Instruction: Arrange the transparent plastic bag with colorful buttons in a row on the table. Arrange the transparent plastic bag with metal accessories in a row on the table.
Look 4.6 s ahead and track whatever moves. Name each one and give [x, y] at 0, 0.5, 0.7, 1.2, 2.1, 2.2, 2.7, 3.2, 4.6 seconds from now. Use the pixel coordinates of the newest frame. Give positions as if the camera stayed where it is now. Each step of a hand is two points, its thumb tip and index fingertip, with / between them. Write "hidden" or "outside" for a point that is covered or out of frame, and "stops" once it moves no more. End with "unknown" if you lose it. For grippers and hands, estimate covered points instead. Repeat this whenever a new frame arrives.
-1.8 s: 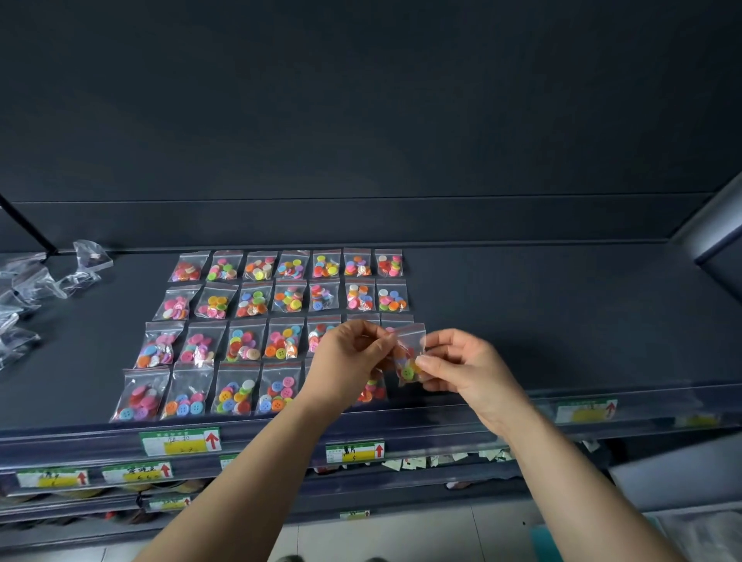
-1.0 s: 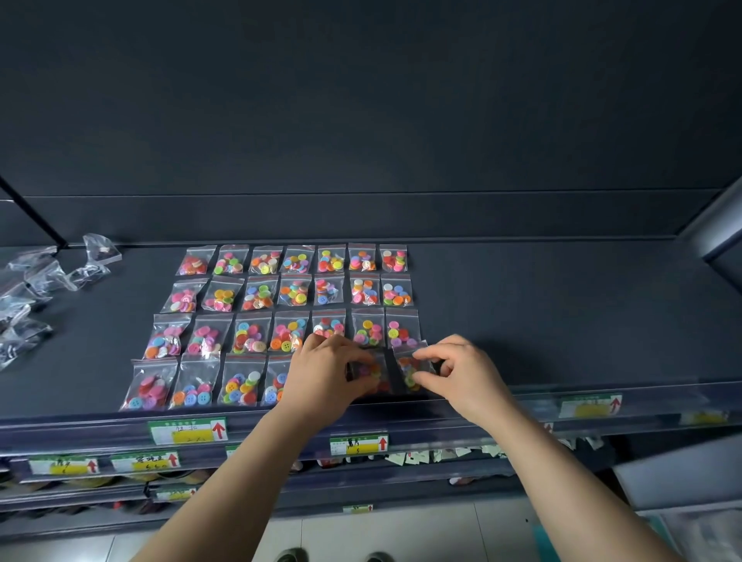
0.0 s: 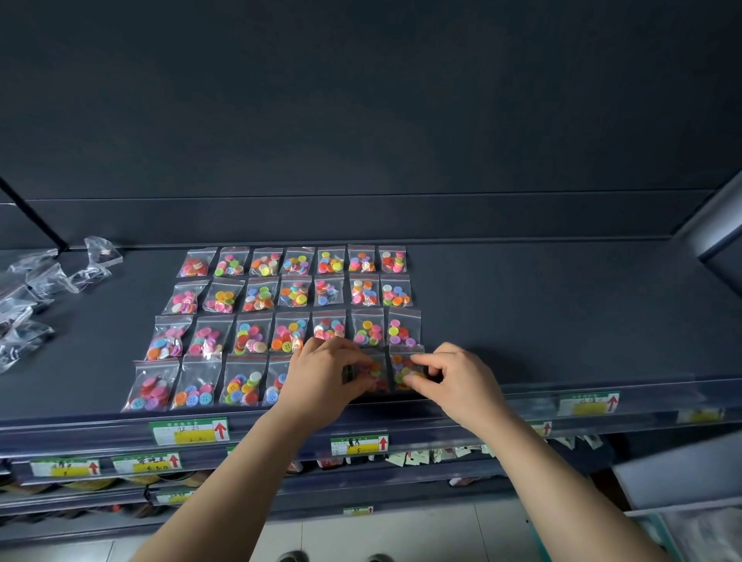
left hand: [374, 372]/[373, 352] [385, 362]/[386, 342] [401, 366]/[406, 348] [378, 363]/[385, 352] outside outside outside outside outside
right hand: [403, 371]/[407, 349] [422, 333]/[412, 320] [428, 330]/[411, 320] [416, 371]/[413, 354] [69, 305]/[56, 301] [19, 305]/[6, 302] outside outside outside

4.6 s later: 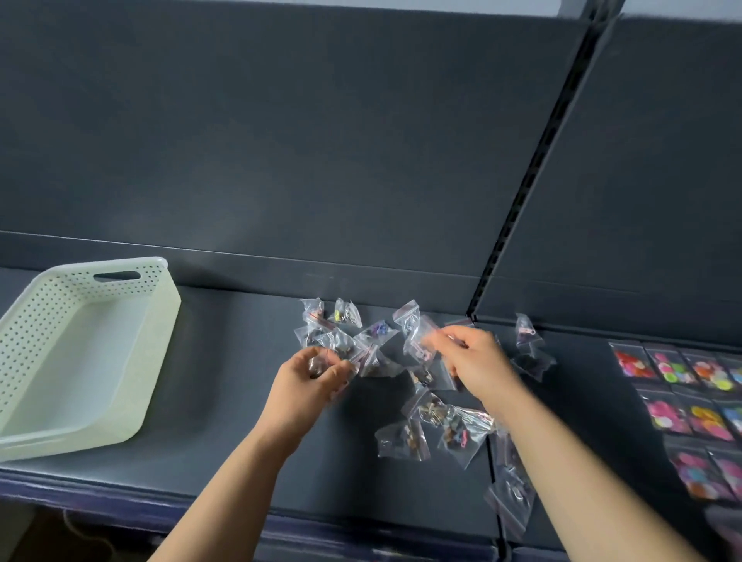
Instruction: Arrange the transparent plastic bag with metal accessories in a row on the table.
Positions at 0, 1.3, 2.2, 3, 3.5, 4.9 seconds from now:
clear bag with pink zipper pull: [319, 366] outside outside outside outside outside
left hand: [351, 362]/[341, 372] outside outside outside outside outside
right hand: [428, 333]/[426, 352] outside outside outside outside outside

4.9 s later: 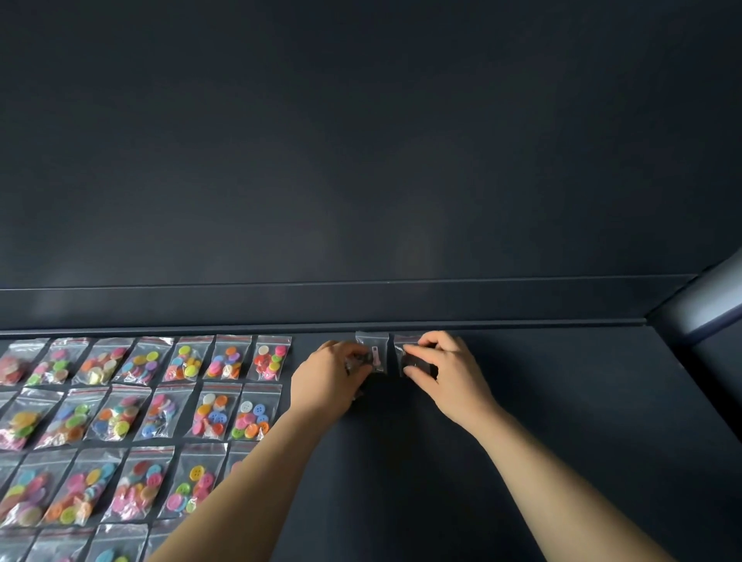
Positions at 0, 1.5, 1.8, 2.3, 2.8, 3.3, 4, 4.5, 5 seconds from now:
clear bag of pink and metal accessories: hidden [433, 360] [445, 346] [439, 349] [447, 350] [451, 349] stops
clear bag of metal accessories: hidden hidden hidden hidden hidden [419, 360] [495, 346] [504, 341] [499, 347]
left hand: [367, 358]/[366, 344] [427, 368]/[423, 375] [410, 362]/[408, 343] [409, 358]/[407, 339] [411, 359]/[407, 340] [402, 345]/[407, 329] [479, 370]/[469, 359] [463, 335]/[465, 330] [455, 360]/[452, 344]
right hand: [408, 369]/[408, 345] [453, 380]/[454, 367] [460, 357]/[467, 347] [450, 362]/[446, 342] [456, 365]/[451, 343] [470, 352]/[465, 347] [494, 355]/[502, 353] [505, 350]/[504, 350] [494, 366]/[491, 345]

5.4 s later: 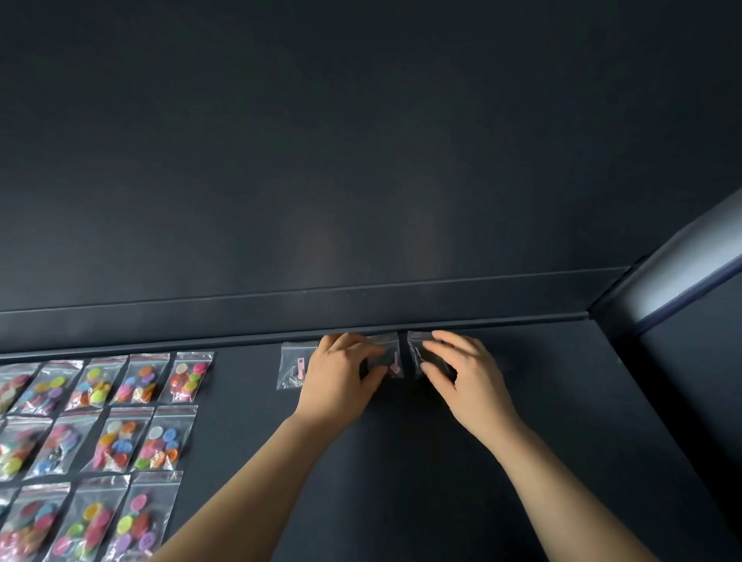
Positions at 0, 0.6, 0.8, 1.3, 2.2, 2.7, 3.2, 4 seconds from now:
left hand: [382, 367]/[381, 350] outside outside unknown
right hand: [426, 364]/[426, 342] [203, 403]/[186, 401] outside outside outside outside outside outside

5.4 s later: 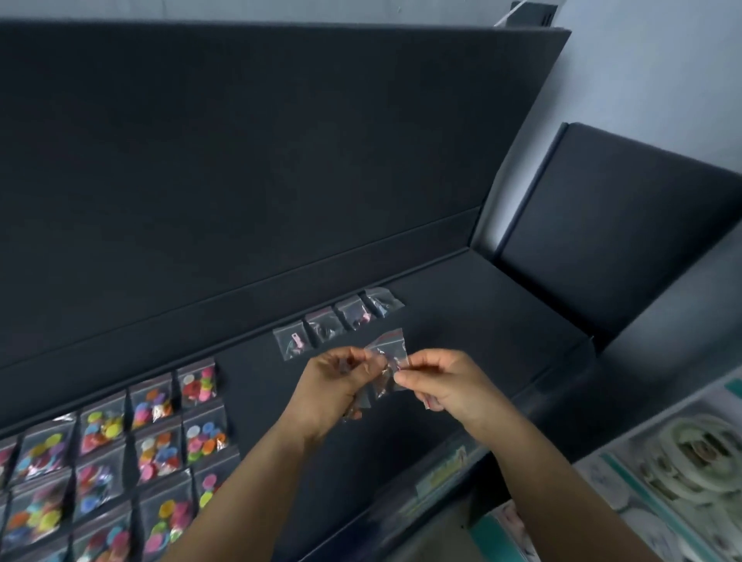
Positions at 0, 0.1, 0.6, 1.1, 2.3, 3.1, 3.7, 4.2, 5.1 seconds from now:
clear bag of pink and metal accessories: [388, 359] [393, 352] [416, 289] [406, 292] stops
clear bag of brass-colored accessories: [358, 400] [360, 379] hidden hidden hidden hidden hidden hidden [389, 331]
left hand: [382, 356]/[381, 366] [375, 336]/[376, 360] [394, 317]/[385, 300] [400, 315]/[393, 293] [398, 318]/[390, 297] [418, 271]/[420, 282] [417, 299]/[414, 288] [418, 300]/[415, 287] [377, 331]/[374, 325]
right hand: [393, 377]/[396, 374] [402, 368]/[403, 362] [421, 293]/[422, 293] [413, 296]/[404, 288] [415, 293]/[401, 286] [436, 280]/[428, 265] [440, 280]/[436, 278] [435, 287]/[428, 278] [392, 326]/[393, 330]

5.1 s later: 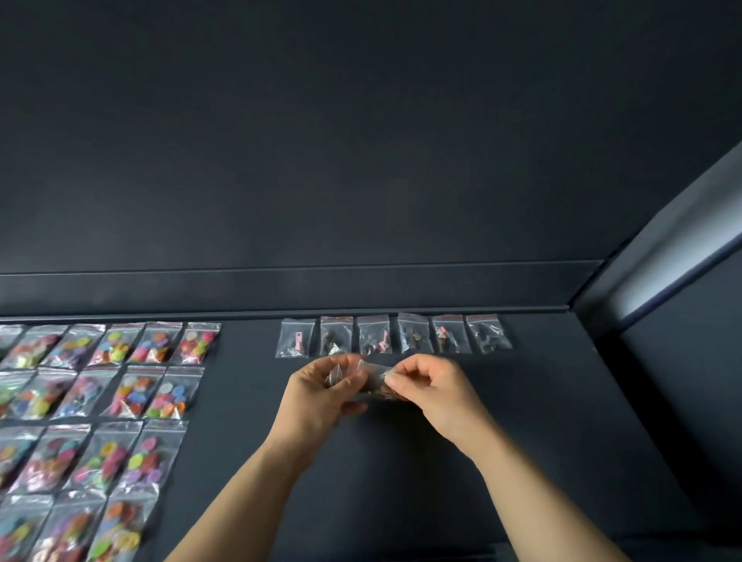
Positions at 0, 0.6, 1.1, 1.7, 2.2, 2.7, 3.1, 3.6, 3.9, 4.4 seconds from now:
clear bag of brass-colored accessories: [378, 381] [292, 396] [286, 385] [276, 391] stops
clear bag of metal accessories: [336, 374] hidden hidden [270, 371] [312, 381] [336, 392] [334, 385] [336, 385] [332, 384] [315, 392]
left hand: [365, 375]/[366, 366] [282, 387]/[275, 389] [277, 376]/[268, 369] [264, 356]/[275, 344] [298, 389]/[298, 384] [289, 383]/[291, 378] [292, 392]/[293, 368] [295, 393]/[294, 367] [296, 391]/[295, 364] [182, 385]/[185, 376]
right hand: [388, 377]/[388, 381] [301, 396]/[309, 409] [295, 386]/[306, 397] [284, 382]/[290, 383] [329, 370]/[322, 373] [353, 377]/[347, 382] [347, 374]/[353, 357] [326, 394]/[343, 368] [321, 394]/[340, 366] [320, 360]/[319, 345]

